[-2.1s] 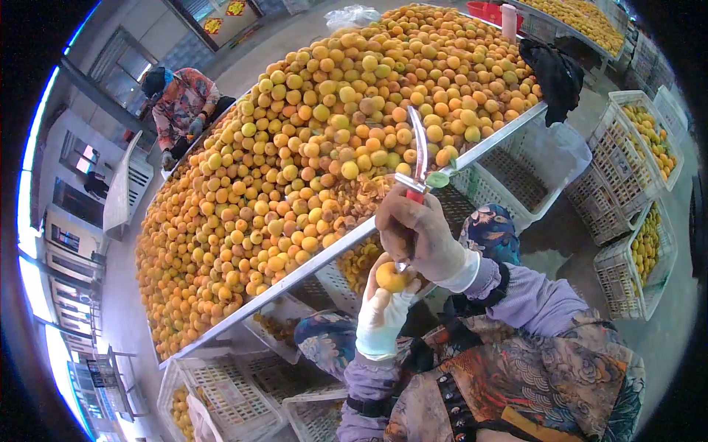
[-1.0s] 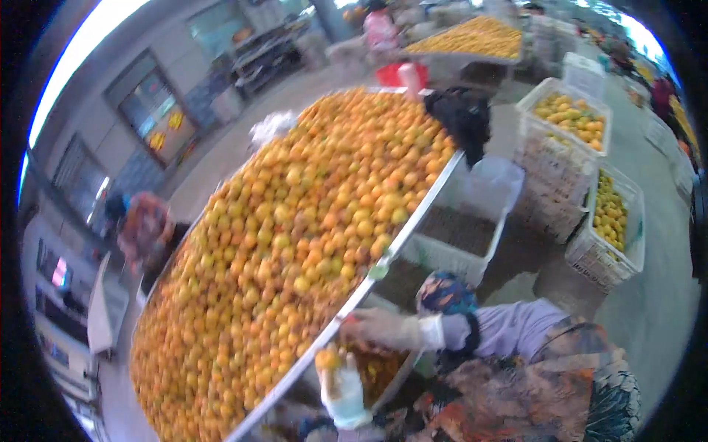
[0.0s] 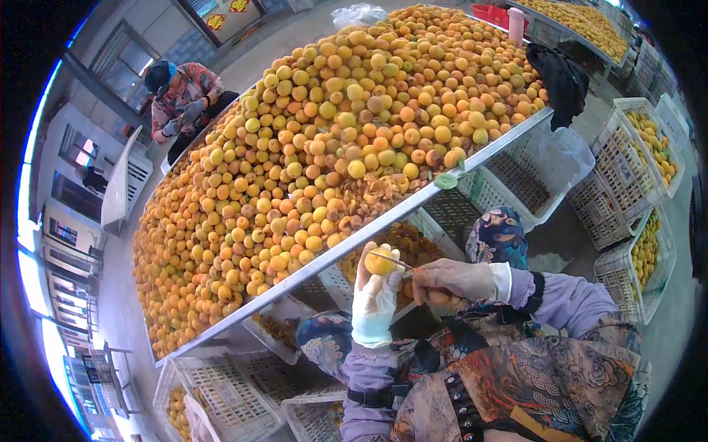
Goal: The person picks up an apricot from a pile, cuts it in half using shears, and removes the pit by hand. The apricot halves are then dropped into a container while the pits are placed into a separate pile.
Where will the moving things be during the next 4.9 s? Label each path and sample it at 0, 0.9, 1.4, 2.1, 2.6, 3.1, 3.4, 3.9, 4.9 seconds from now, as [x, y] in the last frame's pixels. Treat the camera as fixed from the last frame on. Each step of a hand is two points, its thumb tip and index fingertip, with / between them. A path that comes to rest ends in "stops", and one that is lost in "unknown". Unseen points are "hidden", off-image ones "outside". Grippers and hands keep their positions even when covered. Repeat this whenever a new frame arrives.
yellow-orange apricot: [381, 261] [385, 254] [391, 254] [392, 255] [394, 253] hidden hidden hidden hidden
left hand: [376, 276]/[370, 247] [379, 259]/[383, 240] [394, 261]/[398, 245] [383, 257]/[397, 248] [379, 251]/[404, 249] [376, 251]/[397, 248] [374, 249]/[401, 244] [377, 249]/[403, 245] [419, 259]/[391, 239]
right hand: [418, 275]/[424, 303] [410, 266]/[415, 291] [409, 272]/[414, 291] [409, 272]/[413, 293] [407, 266]/[409, 288] [400, 274]/[403, 294] [404, 265]/[406, 287] [397, 272]/[394, 290] [387, 235]/[380, 248]

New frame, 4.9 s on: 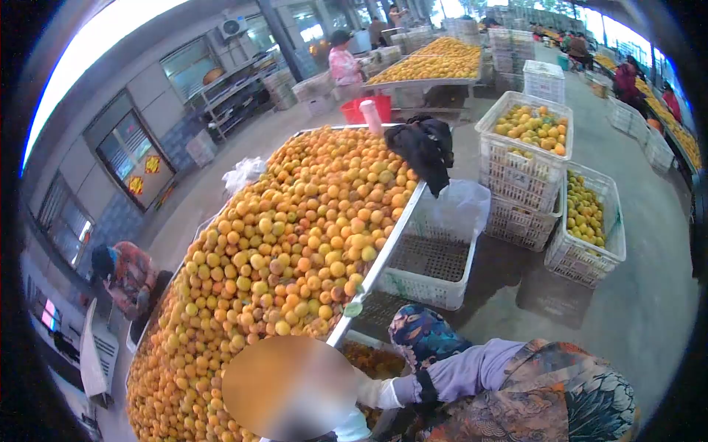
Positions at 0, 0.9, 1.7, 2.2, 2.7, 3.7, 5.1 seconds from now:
red-handled pitting knife with curved blade: hidden [322, 375] [325, 371] [335, 351] [318, 320] [326, 360] [345, 399]
yellow-orange apricot: hidden [316, 415] [359, 407] [364, 400] [281, 380] hidden hidden
orange apricot: hidden hidden hidden hidden hidden [241, 385] [319, 403]
left hand: [338, 387]/[318, 378] [292, 420]/[314, 401] [333, 398]/[353, 390] [337, 395]/[360, 395] [279, 372]/[281, 372] [250, 388]/[233, 380] [323, 410]/[312, 395]
right hand: [316, 376]/[318, 385] [322, 384]/[321, 375] [314, 392]/[329, 396] [323, 357]/[341, 370] [306, 322]/[315, 340] [322, 369]/[329, 369] [344, 403]/[358, 414]

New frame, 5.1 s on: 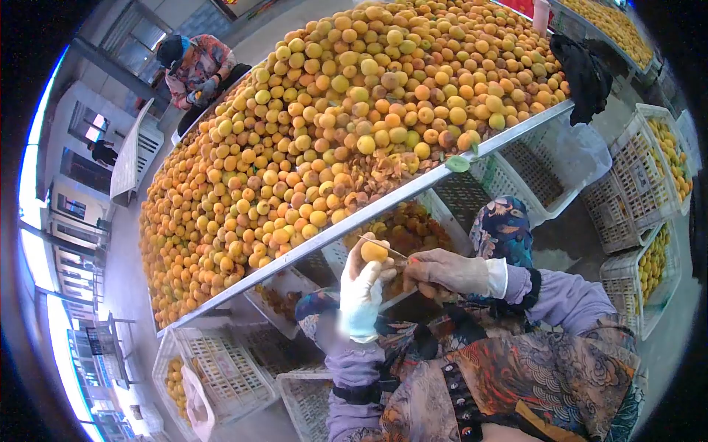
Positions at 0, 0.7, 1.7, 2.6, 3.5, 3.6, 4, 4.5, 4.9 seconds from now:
red-handled pitting knife with curved blade: [410, 261] [413, 269] [399, 261] [395, 260] [399, 262] [400, 257] [392, 256] [394, 258] [414, 243]
left hand: [376, 262]/[369, 237] [372, 262]/[383, 248] [369, 248]/[380, 234] [366, 245]/[379, 236] [368, 247]/[392, 244] [368, 243]/[393, 240] [363, 243]/[390, 240] [366, 245]/[388, 241] [358, 247]/[368, 236]
right hand: [408, 267]/[411, 287] [408, 278]/[417, 293] [397, 266]/[398, 287] [391, 265]/[394, 287] [397, 266]/[403, 290] [399, 260]/[407, 286] [391, 260]/[397, 286] [390, 263]/[396, 282] [401, 250]/[408, 267]

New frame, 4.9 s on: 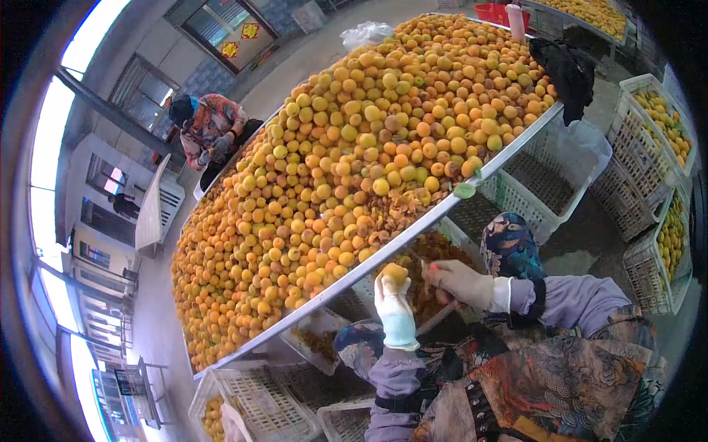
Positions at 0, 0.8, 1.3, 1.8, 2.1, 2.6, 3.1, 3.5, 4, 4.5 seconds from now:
red-handled pitting knife with curved blade: [431, 269] [421, 251] [409, 251] [425, 240] [429, 244] [425, 262] [432, 260] [439, 235] [436, 243] [432, 237]
orange apricot: [394, 275] [416, 277] [409, 279] [404, 282] [420, 270] [418, 277] [416, 286] [434, 297] [444, 302] [448, 305]
left hand: [384, 278]/[392, 268] [424, 274]/[411, 268] [396, 269]/[402, 264] [386, 276]/[407, 271] [422, 279]/[405, 262] [421, 288]/[405, 273] [415, 293]/[408, 275] [435, 301]/[430, 281] [444, 308]/[444, 288] [449, 309]/[452, 294]
right hand: [421, 275]/[429, 290] [412, 254]/[408, 266] [401, 257]/[406, 258] [416, 243]/[413, 259] [420, 252]/[414, 258] [417, 276]/[417, 268] [424, 272]/[423, 268] [432, 235]/[425, 255] [419, 255]/[427, 272] [427, 244]/[433, 262]

